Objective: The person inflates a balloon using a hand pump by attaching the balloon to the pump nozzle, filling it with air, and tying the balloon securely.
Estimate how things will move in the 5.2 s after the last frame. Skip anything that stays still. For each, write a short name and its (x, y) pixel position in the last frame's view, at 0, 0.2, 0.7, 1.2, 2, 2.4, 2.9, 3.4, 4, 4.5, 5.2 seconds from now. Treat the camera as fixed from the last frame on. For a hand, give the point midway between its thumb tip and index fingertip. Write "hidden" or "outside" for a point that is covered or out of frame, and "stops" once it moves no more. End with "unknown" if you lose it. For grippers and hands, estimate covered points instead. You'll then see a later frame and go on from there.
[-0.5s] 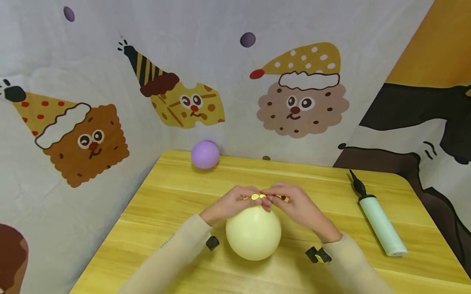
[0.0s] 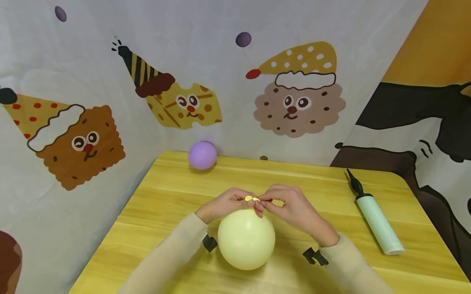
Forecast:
yellow balloon: (247, 238) (246, 239) (246, 242) (242, 243) (249, 234) (257, 228) (253, 231) (245, 234) (243, 238) (244, 238) (265, 243)
left hand: (261, 208) (261, 208) (261, 212) (263, 210) (260, 193) (262, 190) (256, 192) (254, 190) (255, 195) (259, 199) (260, 212)
right hand: (261, 204) (260, 205) (262, 208) (269, 211) (267, 202) (271, 191) (265, 192) (263, 196) (257, 197) (263, 196) (267, 192)

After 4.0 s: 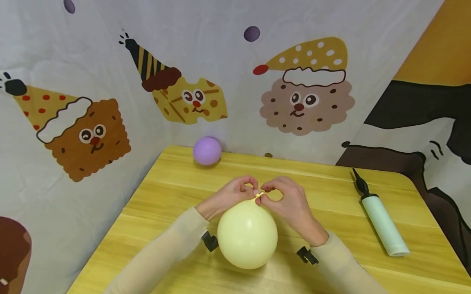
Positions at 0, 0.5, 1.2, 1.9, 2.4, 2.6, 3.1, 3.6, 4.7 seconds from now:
yellow balloon: (247, 234) (247, 235) (269, 240) (245, 224) (244, 217) (245, 216) (245, 214) (243, 215) (243, 211)
left hand: (260, 193) (263, 197) (265, 209) (266, 203) (264, 199) (263, 199) (263, 197) (261, 195) (260, 200)
right hand: (262, 195) (268, 194) (272, 190) (269, 195) (270, 193) (269, 193) (269, 192) (269, 193) (265, 203)

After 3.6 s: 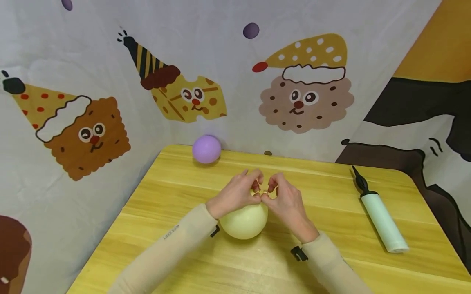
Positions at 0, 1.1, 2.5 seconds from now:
yellow balloon: (243, 213) (243, 209) (246, 203)
left hand: (261, 193) (260, 198) (246, 191)
right hand: (268, 191) (265, 201) (262, 195)

